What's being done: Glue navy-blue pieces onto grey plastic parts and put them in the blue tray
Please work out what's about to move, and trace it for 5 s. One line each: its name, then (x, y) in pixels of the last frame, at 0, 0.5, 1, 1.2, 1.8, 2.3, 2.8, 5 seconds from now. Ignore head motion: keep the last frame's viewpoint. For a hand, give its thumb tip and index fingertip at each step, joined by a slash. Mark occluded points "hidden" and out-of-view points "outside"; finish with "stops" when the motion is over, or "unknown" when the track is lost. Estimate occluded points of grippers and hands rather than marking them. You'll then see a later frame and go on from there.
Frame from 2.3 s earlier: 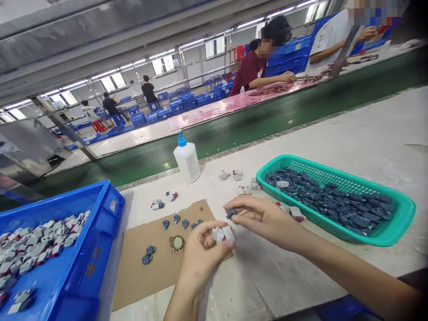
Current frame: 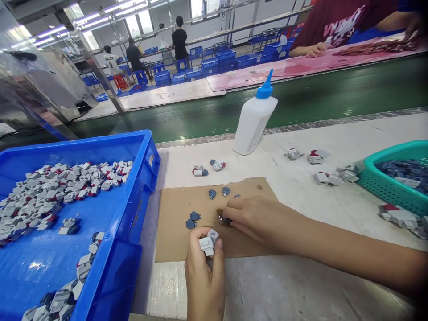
grey plastic part: (209, 243) (208, 246) (206, 249) (207, 249) (213, 252) (212, 244) (253, 245) (308, 241)
navy-blue plastic piece: (226, 220) (227, 228) (221, 238) (222, 241) (225, 243) (223, 236) (251, 230) (304, 249)
left hand: (217, 236)/(215, 234) (224, 244)/(216, 238) (222, 246)/(216, 242) (223, 246)/(215, 240) (228, 249)/(221, 243) (225, 243)/(215, 233) (252, 239)/(251, 227) (274, 227)/(274, 209)
right hand: (240, 219)/(237, 225) (231, 231)/(227, 228) (226, 242)/(227, 239) (229, 245)/(231, 243) (229, 246)/(227, 244) (229, 245)/(221, 233) (265, 253)/(261, 230) (297, 216)/(288, 234)

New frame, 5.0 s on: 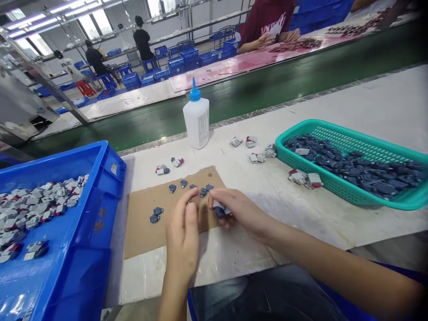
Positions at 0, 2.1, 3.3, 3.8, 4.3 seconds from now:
grey plastic part: hidden hidden (172, 213) (155, 222) (158, 221)
navy-blue plastic piece: hidden hidden (203, 192) (186, 203) hidden
right hand: (212, 190)/(213, 205) (351, 153)/(331, 153) (209, 195)/(208, 195) (188, 204)/(188, 202) (192, 197)/(189, 204)

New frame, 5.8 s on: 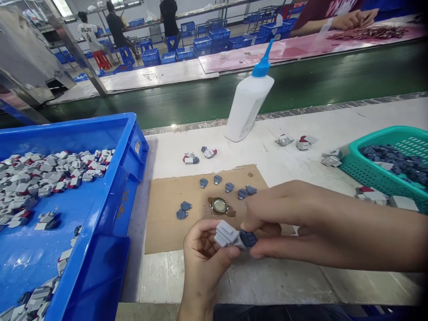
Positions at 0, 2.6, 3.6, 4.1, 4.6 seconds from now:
grey plastic part: (228, 235) (304, 232) hidden hidden hidden
navy-blue plastic piece: (248, 238) (289, 224) hidden hidden hidden
left hand: (240, 242)/(220, 224) (318, 247)/(291, 195) unknown
right hand: (253, 243)/(269, 239) (298, 200)/(279, 220) outside outside outside

